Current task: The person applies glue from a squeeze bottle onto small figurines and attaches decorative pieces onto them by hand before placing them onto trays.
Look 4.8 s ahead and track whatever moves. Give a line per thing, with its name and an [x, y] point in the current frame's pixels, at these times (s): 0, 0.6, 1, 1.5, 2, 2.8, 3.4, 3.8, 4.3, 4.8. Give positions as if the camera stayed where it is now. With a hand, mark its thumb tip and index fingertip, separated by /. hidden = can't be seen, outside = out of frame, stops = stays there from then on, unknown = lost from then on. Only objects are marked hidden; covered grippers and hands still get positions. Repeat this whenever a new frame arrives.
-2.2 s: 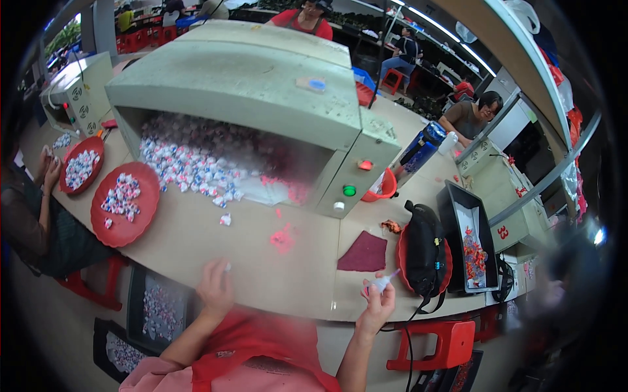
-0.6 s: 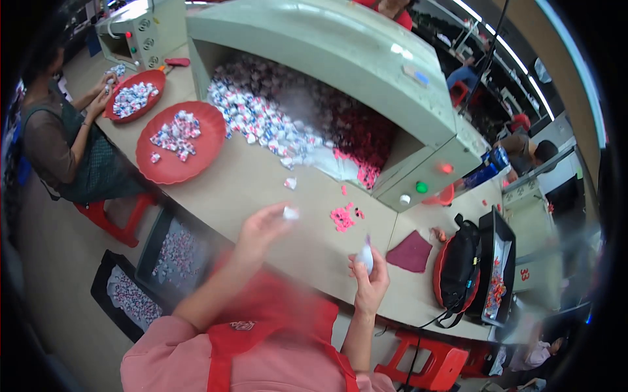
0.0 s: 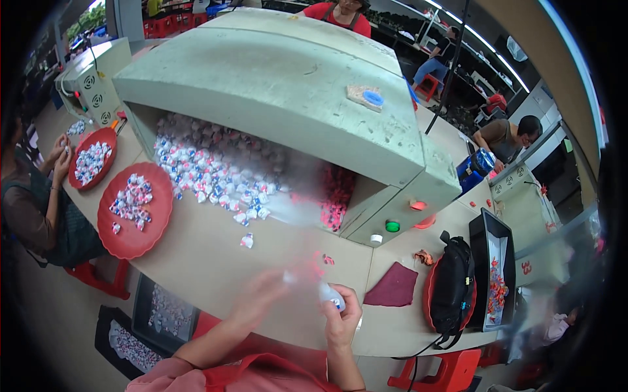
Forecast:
glue squeeze bottle: [332, 296] [349, 318] [366, 327] [345, 320] [353, 319] [355, 335] [345, 331] stops
small white cat figurine: [289, 277] [297, 275] [319, 279] [307, 278] [314, 276] [317, 284] [312, 285] stops
left hand: [285, 288]/[287, 269] [293, 283]/[291, 258] [312, 291]/[313, 267] [307, 289]/[306, 267] [309, 287]/[311, 265] [311, 299]/[312, 273] [306, 299]/[308, 274] stops
right hand: [326, 301]/[332, 287] [340, 314]/[355, 298] [352, 324]/[362, 309] [334, 321]/[345, 306] [343, 316]/[357, 302] [343, 331]/[355, 316] [332, 327]/[344, 311] stops

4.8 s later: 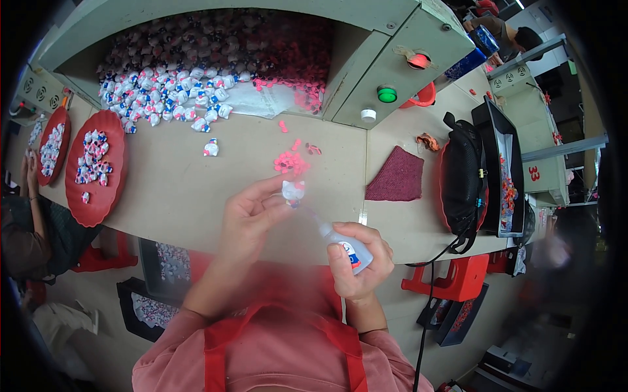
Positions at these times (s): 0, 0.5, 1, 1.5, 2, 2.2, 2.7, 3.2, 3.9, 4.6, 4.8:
glue squeeze bottle: [349, 251] [307, 171] [287, 173] [322, 189] [361, 216] [377, 225] [352, 217] [343, 212] stops
small white cat figurine: [292, 192] [251, 188] [243, 182] [255, 188] [291, 198] [317, 196] [309, 201] [303, 196] [308, 200] [314, 201] [310, 198]
small pink decorative piece: hidden hidden hidden hidden [327, 208] [336, 210] [316, 199] [311, 196] [315, 199] [320, 203] [316, 200]
left hand: [287, 208]/[288, 177] [249, 202]/[248, 177] [239, 195]/[239, 173] [253, 203]/[251, 177] [292, 211]/[287, 186] [311, 212]/[311, 184] [304, 216]/[305, 187] [300, 204]/[304, 188] [303, 206]/[306, 189] [310, 210]/[315, 191] [308, 207]/[313, 190]
right hand: [332, 245]/[341, 224] [300, 177]/[308, 166] [293, 182]/[299, 172] [314, 188]/[320, 184] [333, 206]/[332, 202] [343, 212]/[345, 208] [319, 208]/[326, 202] [314, 208]/[319, 194] [315, 208]/[319, 197] [320, 210]/[328, 202] [317, 208]/[325, 199]

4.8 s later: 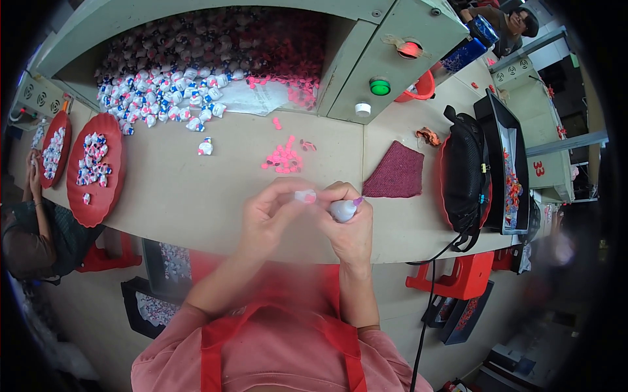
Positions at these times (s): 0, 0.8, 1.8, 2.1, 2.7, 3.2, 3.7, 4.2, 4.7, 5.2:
glue squeeze bottle: [342, 210] [331, 207] [325, 212] [320, 212] [323, 213] [317, 214] [327, 224] [318, 225] [308, 220] [286, 197]
small white cat figurine: [304, 196] [301, 195] [295, 197] [292, 198] [292, 196] [288, 198] [280, 220] [270, 218] [266, 210] hidden
small pink decorative piece: [310, 198] [303, 198] [296, 198] [292, 199] [293, 197] [290, 198] hidden hidden hidden hidden
left hand: [302, 205]/[307, 188] [295, 201]/[300, 185] [284, 200]/[290, 185] [281, 201]/[288, 185] [276, 198]/[285, 181] [274, 198]/[283, 184] [269, 210]/[270, 190] [263, 216]/[259, 202] [254, 212]/[253, 204] [187, 147]/[181, 132]
right hand: [312, 206]/[320, 197] [308, 207]/[315, 202] [307, 208]/[319, 201] [303, 209]/[312, 191] [302, 209]/[305, 192] [299, 209]/[297, 194] [298, 225]/[298, 216] [287, 230]/[289, 216] [266, 218]/[263, 207] [270, 207]/[274, 186]

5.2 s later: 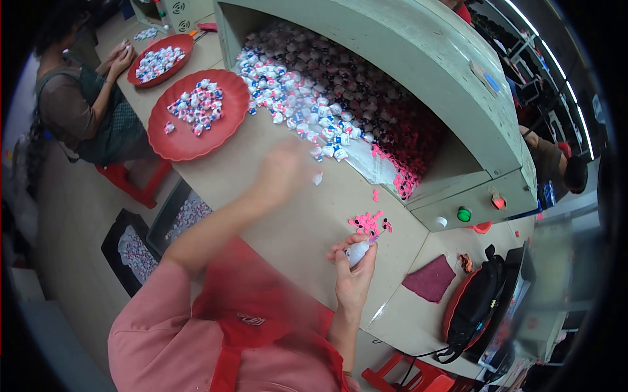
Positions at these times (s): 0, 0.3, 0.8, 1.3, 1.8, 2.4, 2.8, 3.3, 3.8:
glue squeeze bottle: [357, 252] [372, 257] [377, 245] [391, 262] [401, 294] [386, 302] stops
small white cat figurine: [317, 178] [332, 191] [345, 241] [360, 242] [365, 237] [365, 241] stops
left hand: [301, 163]/[305, 148] [326, 191]/[334, 182] [346, 247]/[352, 233] [359, 243]/[367, 233] [359, 251]/[368, 225] [356, 254]/[366, 231] [354, 252]/[365, 229] stops
right hand: [340, 252]/[353, 239] [362, 259]/[382, 247] [366, 254]/[386, 241] [381, 263]/[396, 253] [393, 286]/[408, 275] [377, 292]/[392, 283] [374, 293]/[388, 283] [376, 294]/[391, 285] [379, 295]/[393, 286]

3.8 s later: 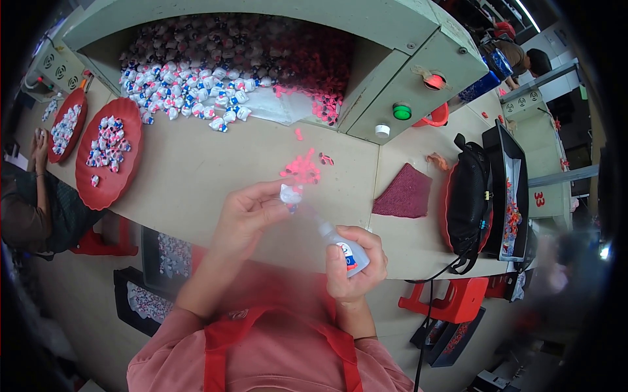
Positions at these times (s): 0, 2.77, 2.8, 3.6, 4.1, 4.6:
glue squeeze bottle: [347, 253] [352, 233] [353, 233] [341, 222] [307, 212] [309, 207]
small white cat figurine: [290, 195] [314, 217] [315, 217] [303, 216] [272, 209] [135, 130]
small pink decorative piece: hidden [320, 219] [320, 219] [307, 211] hidden hidden
left hand: [284, 210]/[290, 181] [310, 224]/[317, 205] [310, 224]/[317, 206] [293, 222]/[296, 205] [264, 215]/[266, 203] [206, 134]/[193, 121]
right hand: [331, 246]/[344, 230] [322, 226]/[328, 214] [322, 227]/[327, 215] [310, 219]/[311, 207] [278, 208]/[281, 201] [286, 205]/[294, 190]

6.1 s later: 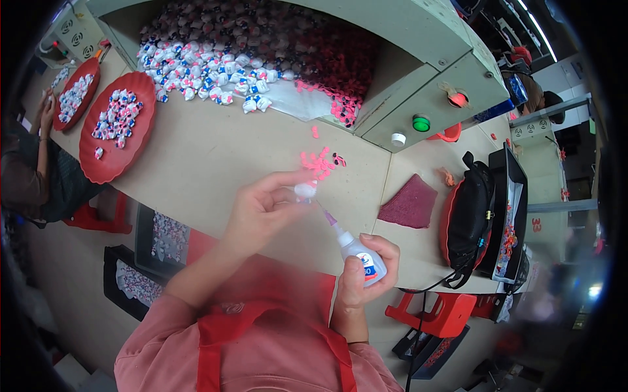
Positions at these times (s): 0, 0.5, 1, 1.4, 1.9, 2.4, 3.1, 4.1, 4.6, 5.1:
glue squeeze bottle: [363, 262] [349, 259] [347, 262] [348, 259] [350, 255] [339, 238] [326, 215] [338, 196] [337, 214] [332, 229]
small white cat figurine: [305, 192] [302, 195] [300, 196] [302, 197] [297, 192] [278, 188] [275, 192] [285, 177] [297, 199] [287, 227]
small pink decorative piece: [315, 131] [315, 131] [315, 131] [315, 131] [315, 131] [305, 157] [286, 203] [304, 172] [305, 197] hidden
left hand: [305, 209]/[306, 171] [302, 215]/[299, 180] [299, 214]/[299, 183] [299, 214]/[301, 183] [294, 211]/[294, 178] [280, 204]/[277, 177] [269, 206]/[267, 181] [275, 196]/[280, 177] [291, 208]/[297, 188] [276, 216]/[283, 195]
right hand: [351, 257]/[369, 236] [334, 251]/[348, 234] [331, 253]/[346, 237] unknown

